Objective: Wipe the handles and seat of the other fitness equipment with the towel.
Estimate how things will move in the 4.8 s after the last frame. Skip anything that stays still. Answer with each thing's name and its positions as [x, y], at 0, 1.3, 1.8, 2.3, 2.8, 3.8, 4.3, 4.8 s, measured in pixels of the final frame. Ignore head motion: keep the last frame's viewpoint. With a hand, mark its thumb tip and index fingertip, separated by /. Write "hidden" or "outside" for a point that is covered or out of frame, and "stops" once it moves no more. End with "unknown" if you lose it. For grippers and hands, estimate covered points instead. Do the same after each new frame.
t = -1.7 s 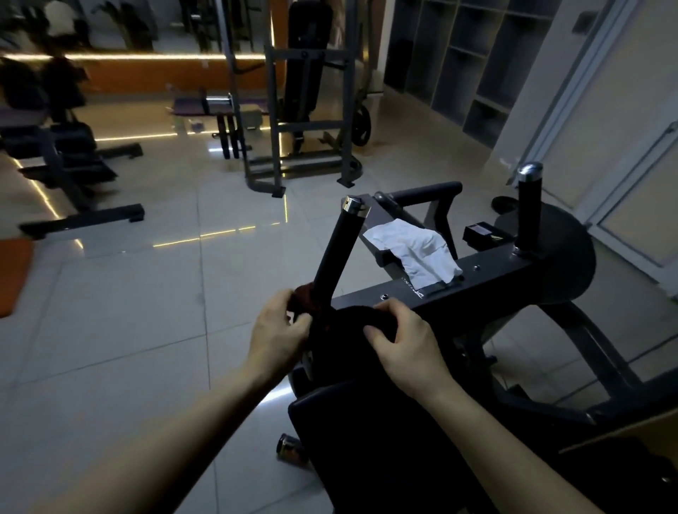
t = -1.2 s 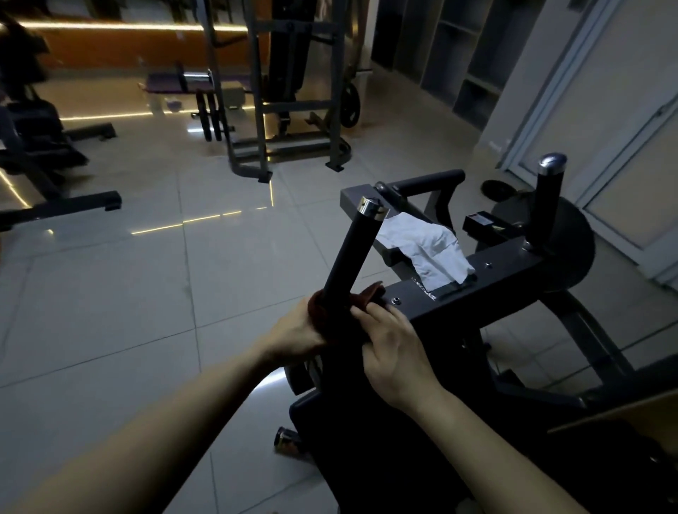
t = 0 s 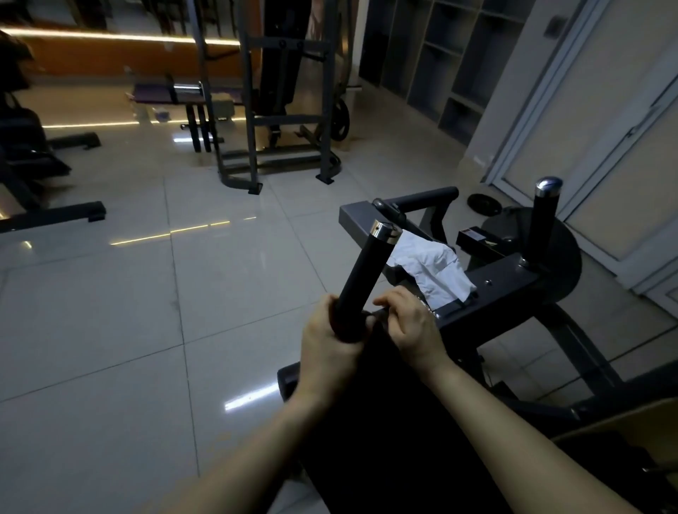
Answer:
dark red towel: [355, 326] [353, 326] [357, 313] [355, 306] [365, 316] [369, 276] [370, 285] [383, 260]
left hand: [376, 322]/[356, 313] [378, 316]/[355, 308] [345, 265]/[352, 280] [380, 310]/[367, 298] [393, 288]/[365, 289] [361, 266]/[331, 254] [389, 278]/[374, 266] [394, 236]/[376, 228]
right hand: [394, 312]/[378, 308] [386, 320]/[378, 315] [384, 320]/[378, 317] [380, 304]/[374, 320] [376, 323]/[373, 323] [400, 290]/[402, 290] [385, 290]/[371, 284] [399, 256]/[391, 256]

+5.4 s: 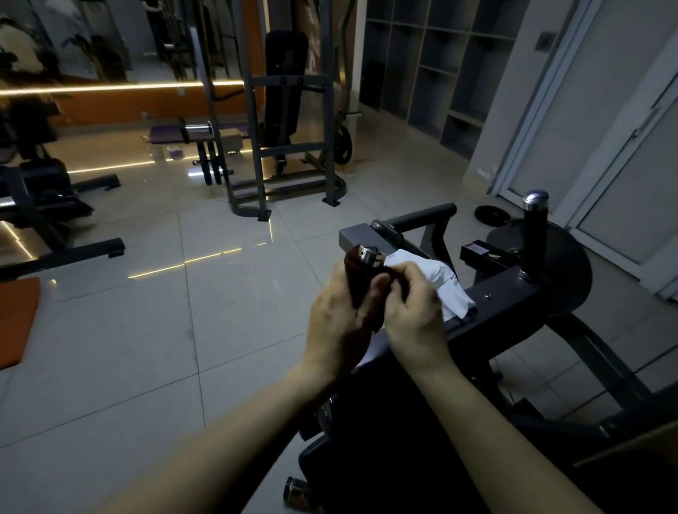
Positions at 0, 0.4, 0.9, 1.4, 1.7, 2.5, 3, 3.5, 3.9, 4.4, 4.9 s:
dark red towel: [371, 286] [380, 309] [345, 330] [353, 332] [359, 316] [365, 319] [374, 318] [374, 305] [387, 302] [363, 304] [379, 287]
left hand: [381, 274]/[366, 268] [364, 289]/[345, 284] [321, 347]/[324, 340] [356, 330]/[353, 312] [344, 291]/[331, 291] [354, 278]/[363, 271] [357, 285]/[362, 274] [357, 286]/[362, 276] [357, 285]/[362, 276] [355, 286]/[359, 278] [348, 272]/[357, 286]
right hand: [389, 282]/[381, 279] [398, 280]/[394, 289] [371, 325]/[374, 325] [359, 340]/[359, 333] [384, 300]/[382, 306] [384, 266]/[381, 255] [413, 269]/[415, 276] [395, 242]/[395, 248] [400, 231]/[398, 241] [354, 231]/[351, 247] [407, 252]/[398, 271]

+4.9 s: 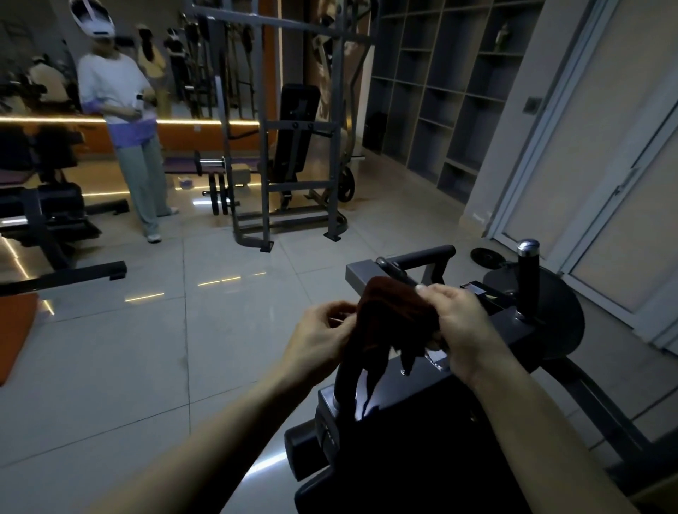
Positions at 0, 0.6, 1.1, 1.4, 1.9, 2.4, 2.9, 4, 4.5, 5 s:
dark red towel: [390, 318] [394, 325] [406, 313] [397, 325] [390, 319] [386, 311] [381, 304] [331, 334] [379, 323] [376, 333]
left hand: [363, 303]/[370, 316] [378, 351]/[387, 338] [418, 285]/[403, 289] [417, 279]/[417, 291] [404, 296]/[385, 284] unknown
right hand: [415, 287]/[407, 304] [408, 243]/[407, 262] [411, 306]/[395, 306] [410, 325]/[396, 327] [394, 348]/[395, 357] unknown

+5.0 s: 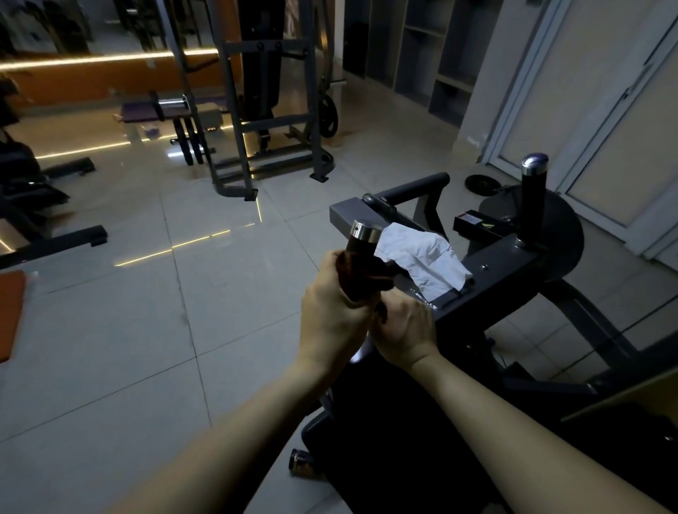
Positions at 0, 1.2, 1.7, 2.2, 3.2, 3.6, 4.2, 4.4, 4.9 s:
dark red towel: [362, 281] [345, 316] [297, 381] [367, 356] [356, 369] [504, 335] [575, 297] [568, 263] [530, 259]
left hand: [374, 288]/[360, 266] [363, 310]/[354, 295] [315, 369]/[300, 373] [304, 344]/[312, 342] [348, 302]/[348, 267] [456, 290]/[462, 258] [534, 264]/[531, 264] [516, 235]/[523, 226] [518, 261]/[511, 248]
right hand: [371, 303]/[379, 309] [364, 303]/[384, 314] [372, 308]/[382, 315] [394, 352]/[376, 324] [377, 388]/[376, 381] [510, 324]/[496, 316] [610, 299]/[621, 290] [610, 259]/[619, 251] [515, 246]/[516, 239]

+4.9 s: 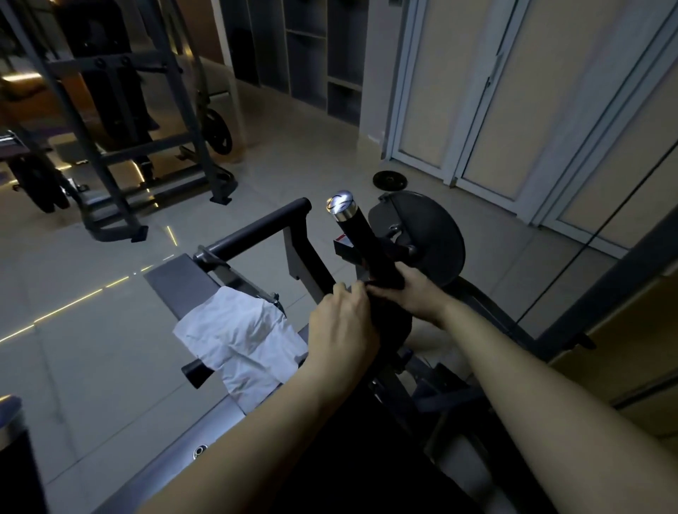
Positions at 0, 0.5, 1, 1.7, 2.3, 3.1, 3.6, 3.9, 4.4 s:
dark red towel: [387, 302] [404, 289] [379, 284] [377, 288] [403, 248] [419, 318] [370, 294] [391, 296] [395, 261]
left hand: [368, 314]/[359, 298] [386, 322]/[348, 297] [382, 320]/[349, 296] [379, 319]/[348, 295] [386, 320]/[347, 293] [383, 322]/[348, 297] [366, 313]/[349, 291] [382, 322]/[349, 292] [384, 320]/[349, 293]
right hand: [367, 291]/[370, 280] [399, 293]/[395, 273] [358, 283]/[364, 268] [358, 277]/[373, 269] [400, 227]/[414, 225] [446, 274]/[439, 294] [366, 308]/[371, 315] [409, 306]/[401, 301] [404, 264]/[380, 247]

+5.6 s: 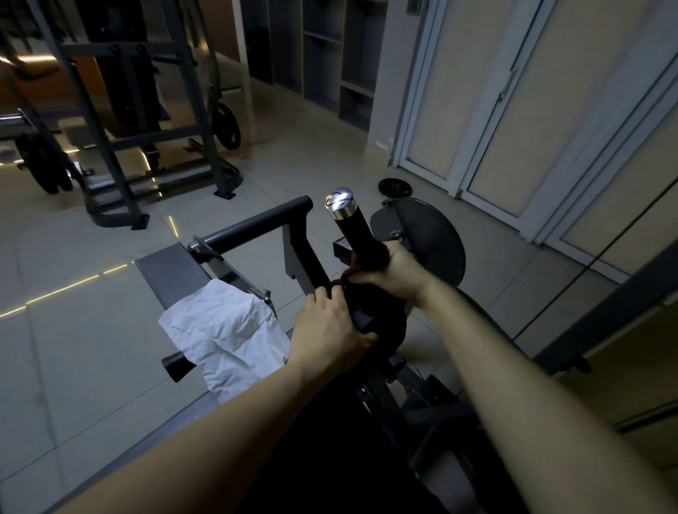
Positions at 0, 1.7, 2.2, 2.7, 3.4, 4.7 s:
dark red towel: [371, 278] [366, 257] [343, 261] [363, 261] [366, 265] [373, 269]
left hand: [379, 325]/[344, 292] [382, 328]/[351, 291] [383, 326]/[353, 307] [378, 328]/[345, 297] [372, 248]/[361, 234] [372, 251]/[369, 238]
right hand: [347, 276]/[355, 267] [397, 226]/[384, 230] [356, 213]/[351, 234] [373, 230]/[362, 234] [354, 250]/[344, 230] [381, 232]/[367, 230]

